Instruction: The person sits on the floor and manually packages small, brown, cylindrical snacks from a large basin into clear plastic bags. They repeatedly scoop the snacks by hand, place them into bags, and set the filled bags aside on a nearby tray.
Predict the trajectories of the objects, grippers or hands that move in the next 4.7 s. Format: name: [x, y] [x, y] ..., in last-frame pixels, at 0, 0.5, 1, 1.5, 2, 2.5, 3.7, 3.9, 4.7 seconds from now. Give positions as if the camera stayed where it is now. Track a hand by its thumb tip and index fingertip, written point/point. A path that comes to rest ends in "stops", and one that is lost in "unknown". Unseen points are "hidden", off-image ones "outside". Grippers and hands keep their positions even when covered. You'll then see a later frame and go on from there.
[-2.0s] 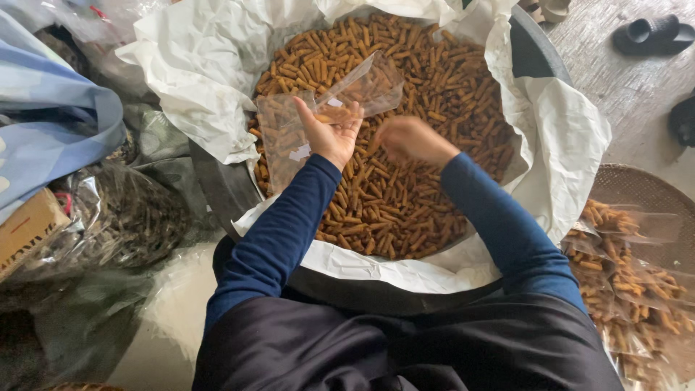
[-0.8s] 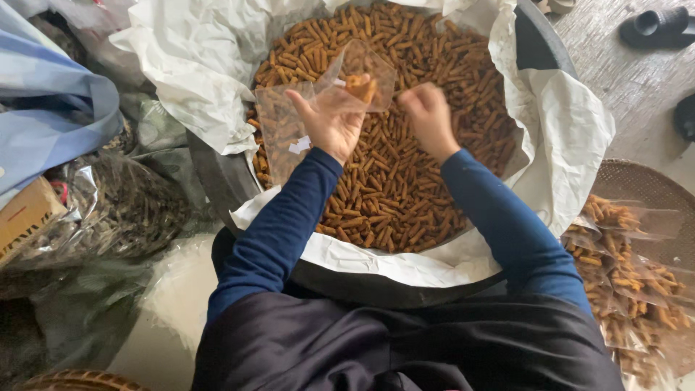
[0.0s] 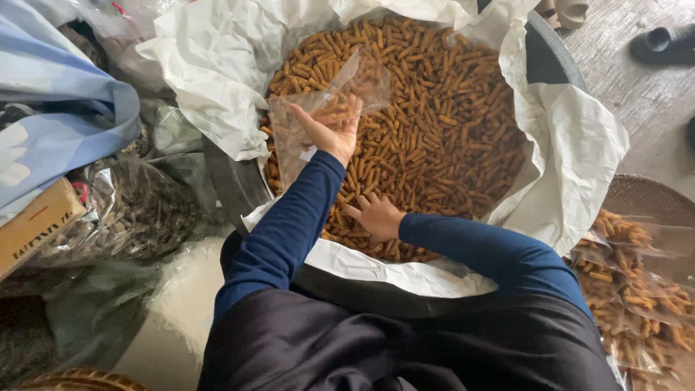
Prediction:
clear plastic snack bag: [347, 90] [358, 94] [368, 97] [387, 119] [390, 123] [391, 117] [380, 114] [373, 110] [350, 88]
handful of brown snack sticks: hidden hidden [407, 128] [445, 98] [458, 75] [455, 77] [380, 112] hidden hidden
left hand: [288, 109]/[316, 103] [297, 101]/[343, 95] [305, 106]/[339, 106] [330, 118]/[361, 122] [337, 121]/[357, 131] [332, 125]/[370, 120] [322, 115]/[359, 103] [332, 102]/[361, 97] [292, 96]/[311, 84]
right hand: [374, 244]/[345, 205] [376, 226]/[353, 218] [411, 141]/[406, 123] [444, 111]/[443, 92] [446, 89]/[452, 69] [442, 86]/[457, 68] [430, 123]/[422, 117] [403, 144]/[396, 118] [391, 147]/[400, 124]

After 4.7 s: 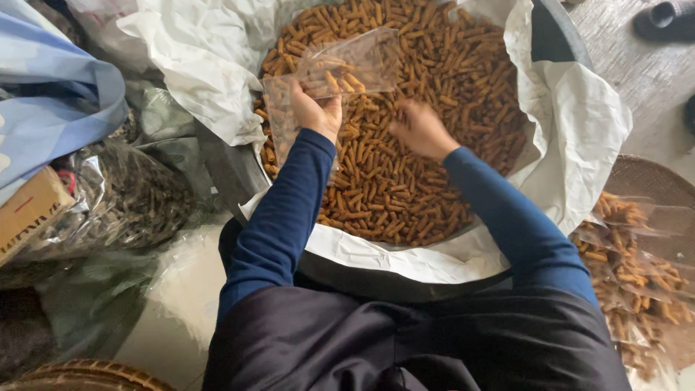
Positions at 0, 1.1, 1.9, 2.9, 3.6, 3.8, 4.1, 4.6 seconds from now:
clear plastic snack bag: [347, 67] [381, 76] [395, 79] [651, 246] [659, 254] stops
left hand: [286, 76]/[306, 63] [325, 82]/[345, 79] [359, 76]/[384, 78] [302, 117]/[261, 80] [303, 122]/[258, 69] [298, 115]/[251, 63] [276, 97]/[253, 69] [258, 83]/[255, 77]
right hand: [389, 129]/[398, 105] [434, 89]/[439, 67] [409, 123]/[400, 85] outside [415, 220]/[388, 178] [413, 236]/[387, 204] [420, 241]/[401, 219] [412, 239]/[393, 226]

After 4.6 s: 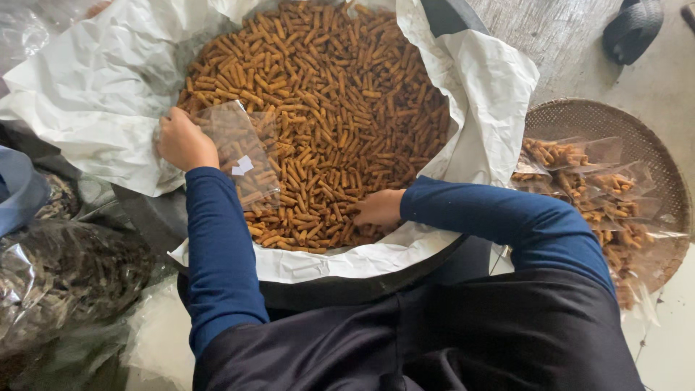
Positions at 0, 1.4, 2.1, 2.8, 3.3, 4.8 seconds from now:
clear plastic snack bag: [611, 182] [611, 182] [597, 180] [609, 183] stops
clear plastic snack bag: [236, 154] [226, 148] [224, 152] [292, 117] [311, 115] [264, 119]
left hand: [188, 124]/[183, 119] [174, 113]/[172, 117] [168, 129]/[171, 121] [261, 88]/[249, 81] [303, 101]/[297, 102] [241, 101]/[195, 97]
right hand: [383, 233]/[362, 225] [536, 143]/[532, 122] [611, 167]/[621, 160] [322, 98]/[309, 76] [321, 100]/[316, 84] [311, 155]/[278, 112]

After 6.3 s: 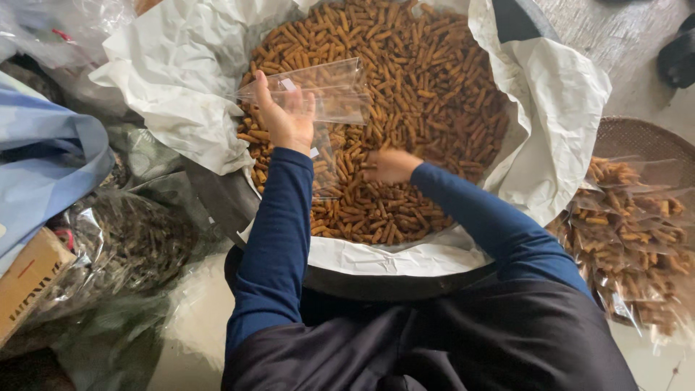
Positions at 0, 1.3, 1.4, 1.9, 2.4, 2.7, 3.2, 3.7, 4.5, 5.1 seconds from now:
clear plastic snack bag: [313, 92] [328, 101] [329, 103] [329, 102] [339, 97] [339, 99] [354, 107] [347, 100] [340, 86] [340, 89]
handful of brown snack sticks: hidden hidden hidden hidden [385, 192] [429, 89] [403, 77] [356, 99] [334, 105] [334, 107]
left hand: [255, 76]/[264, 78] [275, 77]/[279, 77] [278, 78]/[279, 79] [280, 79]/[278, 81] [287, 89]/[307, 102] [290, 89]/[312, 105] [308, 96]/[325, 113] [289, 107]/[325, 105] [278, 104]/[317, 88] [281, 106]/[312, 97]
right hand: [361, 177]/[369, 167] [421, 167]/[427, 143] [416, 163]/[422, 151] [402, 157]/[413, 139] [395, 201]/[374, 188] [420, 111]/[417, 94] [394, 87]/[392, 72] [420, 55]/[414, 55] [389, 218]/[361, 186] [394, 148]/[392, 141]

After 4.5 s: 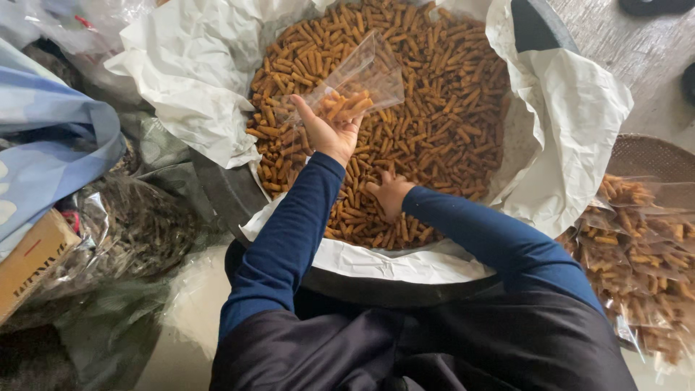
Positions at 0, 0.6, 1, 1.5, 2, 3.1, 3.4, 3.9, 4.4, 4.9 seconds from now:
clear plastic snack bag: [353, 87] [352, 90] [374, 108] [374, 104] [353, 99] [348, 95] [366, 105] [375, 104] [354, 102] [389, 96]
handful of brown snack sticks: [345, 105] [345, 107] [368, 121] hidden hidden hidden hidden hidden hidden hidden
handful of brown snack sticks: hidden [402, 135] [438, 63] [401, 102] hidden hidden hidden hidden hidden hidden
handful of brown snack sticks: hidden hidden hidden hidden hidden [394, 123] [445, 62] [424, 81] hidden hidden
left hand: [290, 101]/[329, 87] [292, 103]/[324, 96] [318, 112]/[336, 113] [308, 115]/[342, 107] [288, 107]/[332, 98] [283, 112]/[313, 99] [302, 118]/[325, 115] [303, 118]/[344, 100] [306, 99]/[330, 82] [330, 94]/[371, 95]
right hand: [393, 221]/[367, 188] [403, 152]/[401, 144] [445, 62]/[454, 58] [456, 57]/[441, 75] [372, 226]/[357, 176] [389, 137]/[381, 136] [450, 57]/[450, 45] [439, 59]/[439, 52] [385, 134]/[368, 108] [394, 135]/[388, 98]

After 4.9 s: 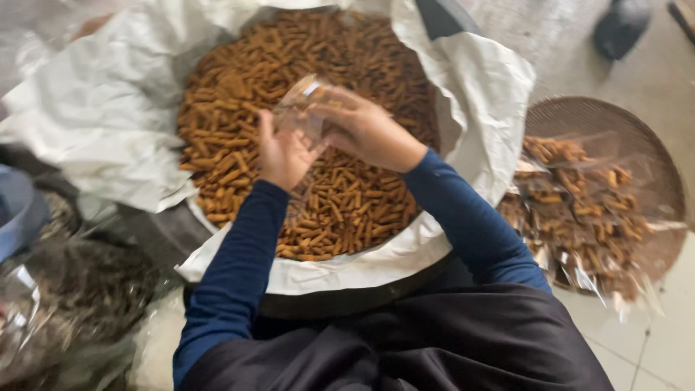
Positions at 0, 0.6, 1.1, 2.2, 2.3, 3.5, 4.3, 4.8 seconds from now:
clear plastic snack bag: [313, 106] outside [626, 242] [617, 230] stops
clear plastic snack bag: [299, 195] [280, 169] [282, 147] [317, 136] [316, 127] [314, 132] [309, 131] [302, 134]
left hand: [263, 113]/[305, 106] [266, 158]/[248, 131] [243, 130]/[245, 132] [326, 119]/[326, 93] [329, 126]/[332, 104] [327, 125]/[329, 103] [322, 126]/[321, 107] [328, 134]/[331, 114]
right hand: [326, 143]/[311, 108] outside [645, 233]/[641, 225] [322, 118]/[322, 99] [333, 125]/[335, 110] [340, 122]/[336, 109] [353, 133]/[331, 117] [348, 142]/[330, 137]

